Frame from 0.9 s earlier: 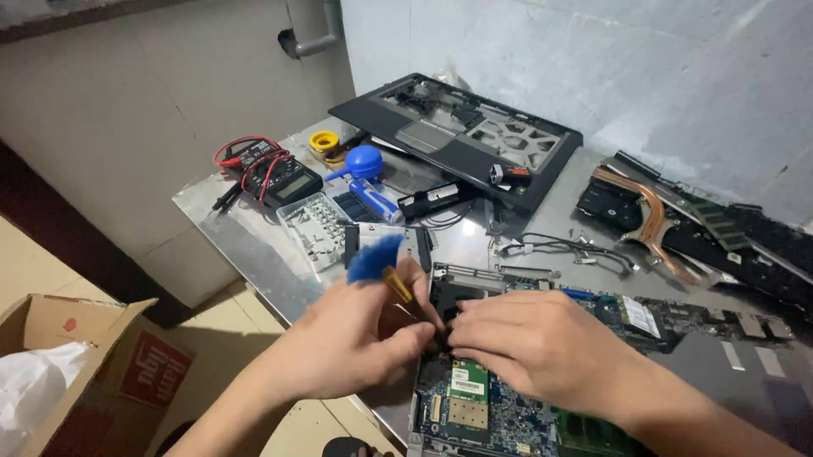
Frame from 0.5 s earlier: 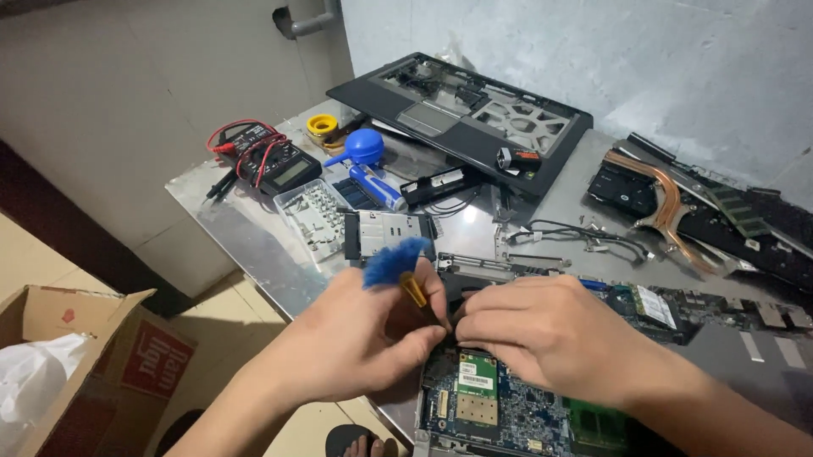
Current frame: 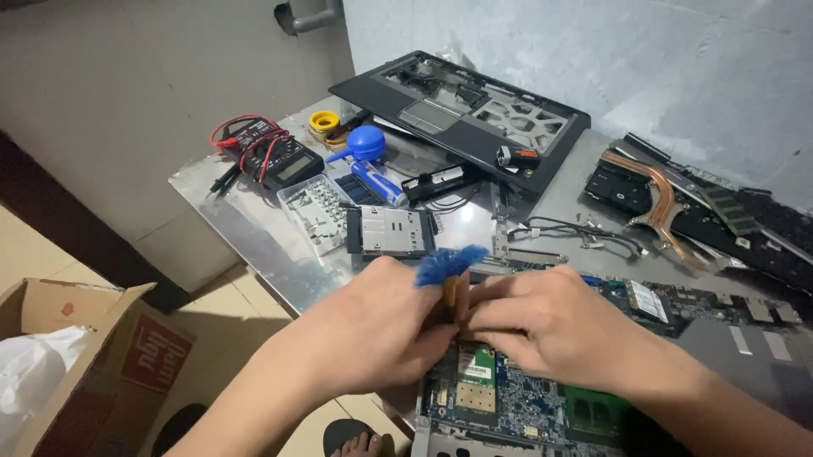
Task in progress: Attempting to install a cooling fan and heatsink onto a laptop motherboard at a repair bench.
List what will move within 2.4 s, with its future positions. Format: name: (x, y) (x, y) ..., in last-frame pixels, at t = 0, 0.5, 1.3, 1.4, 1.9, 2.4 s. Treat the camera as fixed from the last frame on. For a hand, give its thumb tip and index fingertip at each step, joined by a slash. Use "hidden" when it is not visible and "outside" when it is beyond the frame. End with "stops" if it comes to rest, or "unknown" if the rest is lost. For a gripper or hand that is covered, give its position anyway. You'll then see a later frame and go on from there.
blue-bristled brush with yellow handle: (451, 278) (430, 277) (517, 308) (495, 284) (457, 277) (453, 276)
left hand: (443, 327)/(459, 315) (434, 326)/(450, 309) (461, 312)/(472, 312) (431, 331)/(451, 307) (448, 328)/(413, 330) (449, 332)/(420, 327)
right hand: (476, 333)/(463, 332) (469, 334)/(458, 332) (500, 327)/(470, 315) (500, 326)/(491, 326) (478, 330)/(467, 324) (473, 334)/(463, 327)

